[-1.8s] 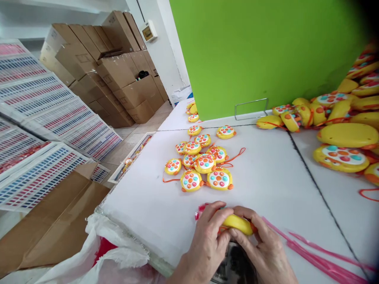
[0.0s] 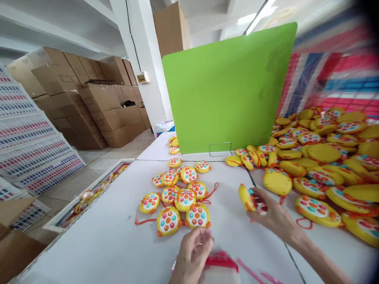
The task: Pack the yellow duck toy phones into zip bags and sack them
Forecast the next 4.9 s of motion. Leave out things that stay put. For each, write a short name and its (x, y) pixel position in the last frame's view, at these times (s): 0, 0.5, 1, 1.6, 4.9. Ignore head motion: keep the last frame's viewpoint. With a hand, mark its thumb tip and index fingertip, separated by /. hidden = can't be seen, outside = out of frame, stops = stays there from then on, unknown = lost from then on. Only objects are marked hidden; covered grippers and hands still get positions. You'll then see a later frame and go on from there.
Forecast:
yellow duck toy phone: (248, 199) (218, 244) (233, 256) (246, 259) (229, 246)
left hand: (212, 236)/(213, 239) (213, 237)/(210, 225) (223, 245)/(220, 235) (231, 251)/(225, 233) (220, 246)/(212, 228)
right hand: (250, 208)/(251, 191) (234, 242)/(227, 223) (233, 253)/(221, 236) (240, 252)/(226, 234) (237, 241)/(227, 237)

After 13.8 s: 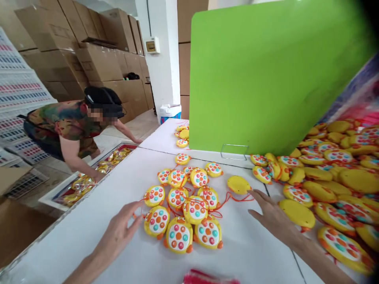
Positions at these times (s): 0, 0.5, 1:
yellow duck toy phone: (239, 185) (237, 197) (230, 238)
left hand: (141, 214)/(143, 204) (203, 236)/(204, 229) (218, 226)/(215, 220)
right hand: (253, 209)/(248, 194) (245, 197)/(240, 198) (235, 240)/(230, 221)

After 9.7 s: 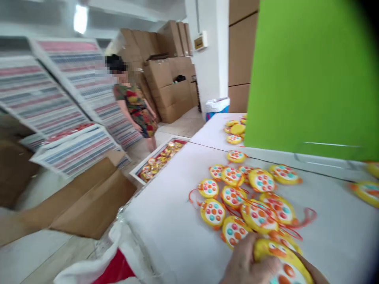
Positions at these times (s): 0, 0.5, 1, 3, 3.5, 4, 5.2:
yellow duck toy phone: (283, 264) (281, 258) (278, 253) (225, 198) stops
yellow duck toy phone: (367, 192) (367, 192) (367, 192) hidden hidden (345, 230) (289, 272)
left hand: (280, 266)/(267, 243) (102, 164)/(113, 164) (274, 249)/(265, 231) (152, 182)/(150, 178) unknown

